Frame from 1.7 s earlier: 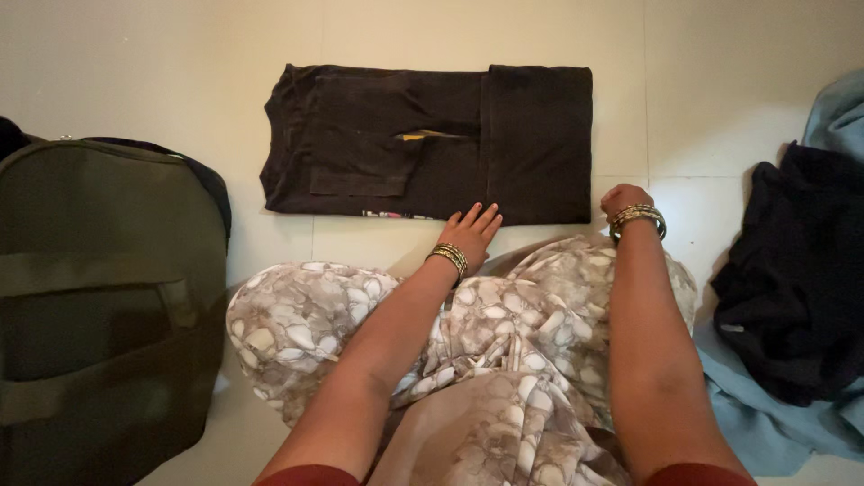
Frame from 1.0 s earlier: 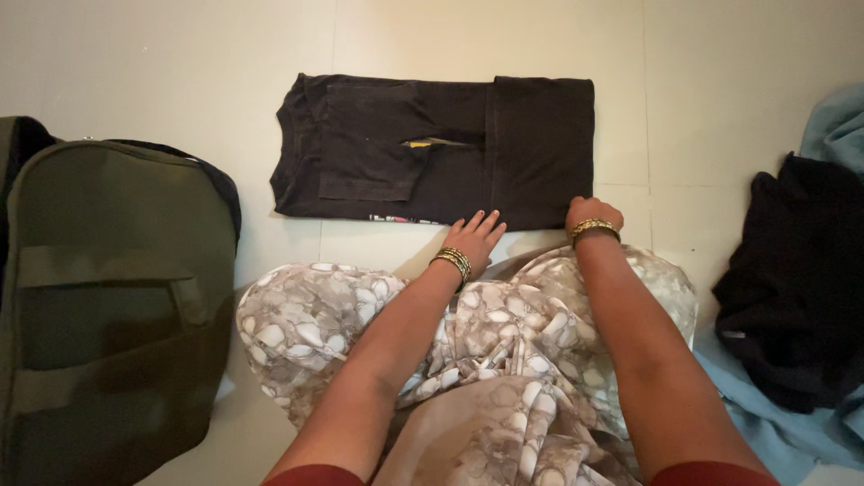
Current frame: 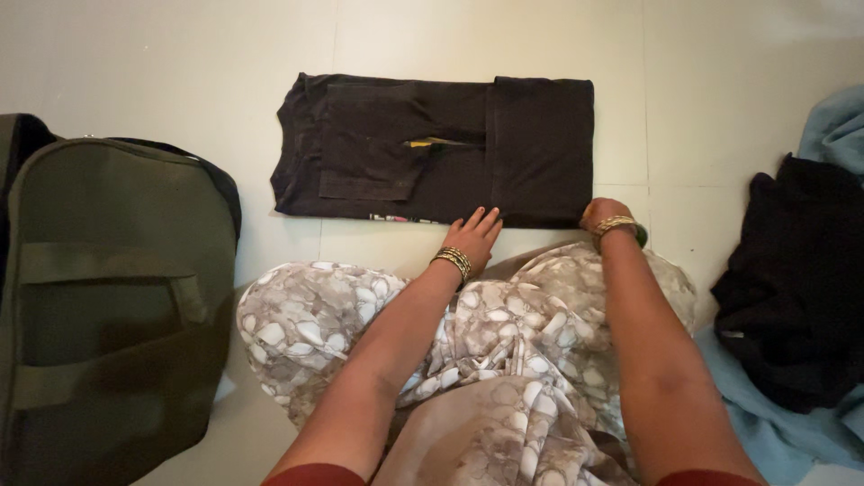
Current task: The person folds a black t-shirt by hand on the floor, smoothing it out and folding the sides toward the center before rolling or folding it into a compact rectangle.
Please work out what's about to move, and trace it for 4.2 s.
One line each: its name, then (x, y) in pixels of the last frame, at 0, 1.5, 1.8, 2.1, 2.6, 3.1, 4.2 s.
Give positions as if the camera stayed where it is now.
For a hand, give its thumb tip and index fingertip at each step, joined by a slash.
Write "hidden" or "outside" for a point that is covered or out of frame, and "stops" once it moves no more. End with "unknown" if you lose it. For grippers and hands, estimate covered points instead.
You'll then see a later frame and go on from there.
left hand: (488, 257)/(500, 221) (456, 226)/(456, 224) (462, 227)/(463, 226) (490, 232)/(479, 215) (503, 232)/(485, 210) (511, 240)/(495, 226) (489, 246)/(474, 234)
right hand: (582, 216)/(585, 215) (501, 235)/(506, 224) (495, 238)/(506, 232) (476, 194)/(477, 168) (501, 164)/(494, 144) (508, 154)/(500, 137) (471, 154)/(477, 144)

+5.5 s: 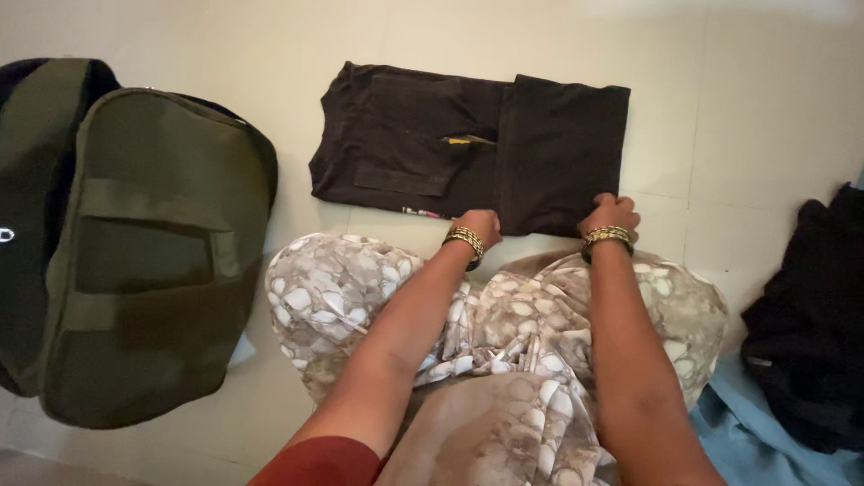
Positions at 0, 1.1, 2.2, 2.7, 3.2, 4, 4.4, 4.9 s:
left hand: (499, 238)/(494, 224) (518, 222)/(518, 193) (516, 246)/(507, 184) (482, 271)/(498, 189) (482, 273)/(499, 194) (482, 270)/(499, 191) (483, 260)/(490, 205) (481, 270)/(499, 191)
right hand: (586, 227)/(601, 198) (545, 208)/(547, 191) (492, 200)/(497, 170) (608, 148)/(635, 127) (527, 142)/(547, 116) (576, 114)/(603, 91) (490, 157)/(509, 125) (564, 164)/(588, 139)

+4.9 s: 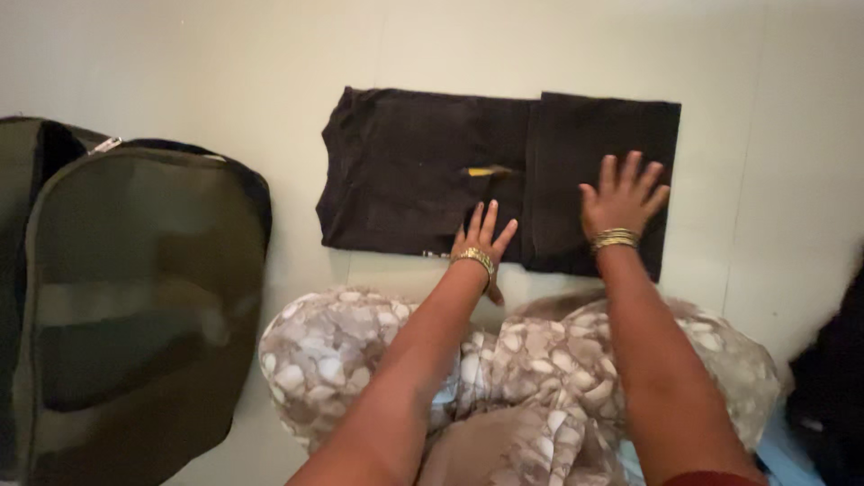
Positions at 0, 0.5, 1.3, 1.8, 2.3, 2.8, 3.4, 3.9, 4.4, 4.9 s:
left hand: (497, 309)/(515, 219) (523, 264)/(519, 224) (522, 245)/(515, 243) (559, 291)/(553, 240) (563, 241)/(563, 198) (556, 257)/(555, 200) (561, 276)/(567, 200) (534, 275)/(532, 226) (484, 274)/(471, 220) (457, 216)/(448, 194)
right hand: (587, 185)/(615, 155) (593, 247)/(611, 209) (588, 273)/(613, 224) (641, 217)/(679, 213) (543, 205)/(552, 187) (591, 127)/(611, 95) (572, 214)/(586, 181) (605, 218)/(642, 191) (649, 219)/(669, 224) (701, 212)/(742, 203)

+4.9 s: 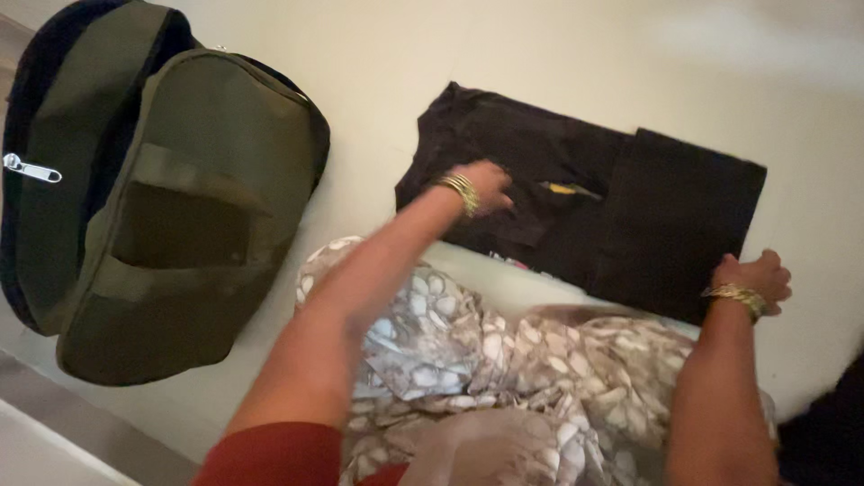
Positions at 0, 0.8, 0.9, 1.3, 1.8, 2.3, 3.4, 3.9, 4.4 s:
left hand: (508, 205)/(503, 185) (511, 207)/(523, 164) (502, 167)/(504, 125) (506, 166)/(521, 124) (461, 95)/(470, 75) (469, 84)/(470, 77) (534, 176)/(551, 142) (453, 93)/(468, 74) (454, 80)/(459, 77)
right hand: (725, 258)/(764, 258) (509, 228)/(520, 197) (509, 227)/(521, 197) (509, 231)/(521, 201) stops

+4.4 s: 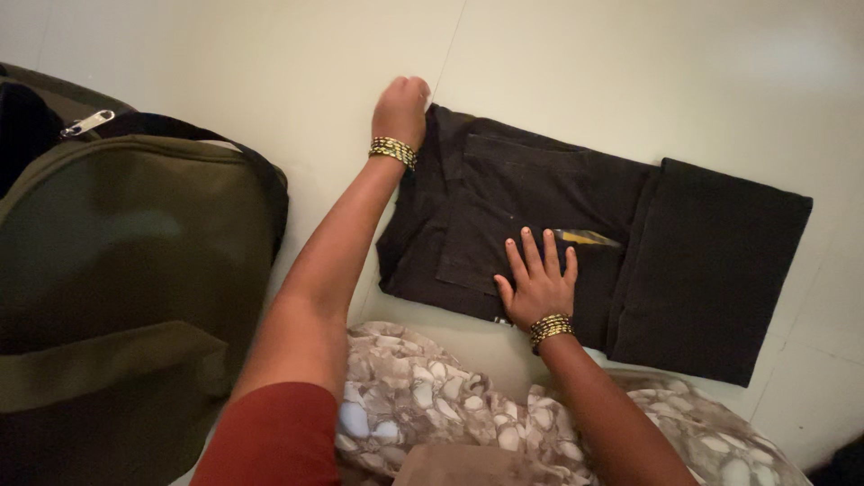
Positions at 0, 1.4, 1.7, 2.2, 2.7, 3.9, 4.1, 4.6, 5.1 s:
black t-shirt with yellow print: (591, 247) (591, 247) (591, 247) (591, 247) (591, 247) (582, 250) (587, 251) (592, 269) (588, 253)
left hand: (419, 97)/(426, 93) (490, 180)/(499, 136) (462, 210)/(465, 154) (409, 219)/(398, 173) (444, 299)/(459, 253) (457, 239)/(434, 228) (453, 231)/(438, 224) (463, 188)/(462, 180) (438, 234)/(431, 233)
right hand: (497, 276)/(510, 242) (496, 277)/(508, 241) (497, 274)/(508, 238) (497, 272)/(508, 235) (450, 248)/(459, 219) (533, 260)/(574, 224) (546, 250)/(553, 214) (559, 235)/(569, 216) (542, 286)/(542, 274)

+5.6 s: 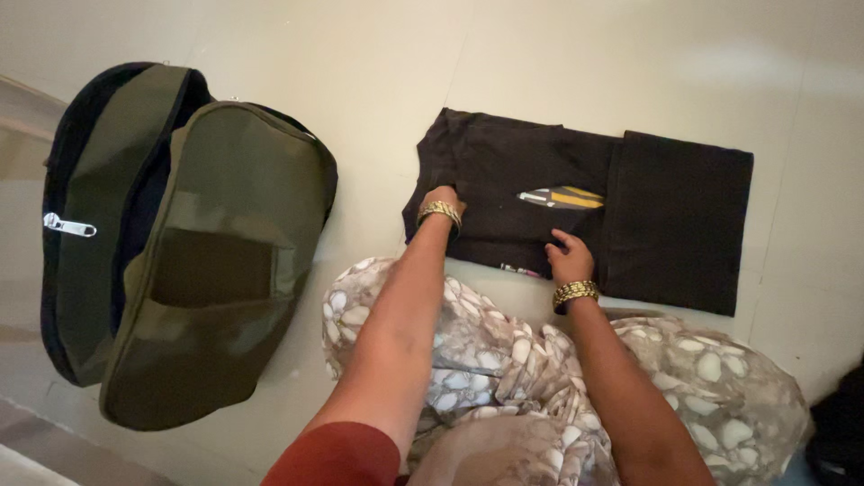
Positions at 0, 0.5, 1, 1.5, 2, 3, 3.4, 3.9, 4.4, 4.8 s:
left hand: (462, 199)/(451, 196) (486, 207)/(479, 198) (498, 163)/(468, 135) (499, 188)/(498, 167) (506, 196)/(494, 177) (489, 176)/(495, 170) (505, 212)/(493, 180) (494, 175)/(491, 166) (480, 136)/(477, 139) (491, 157)/(480, 136)
right hand: (548, 248)/(553, 233) (545, 199)/(548, 189) (556, 153)/(569, 141) (560, 224)/(557, 214) (557, 223)/(553, 216) (576, 188)/(564, 177) (580, 187)/(579, 181) (582, 182)/(583, 178) (577, 138)/(580, 135) (579, 157)/(589, 135)

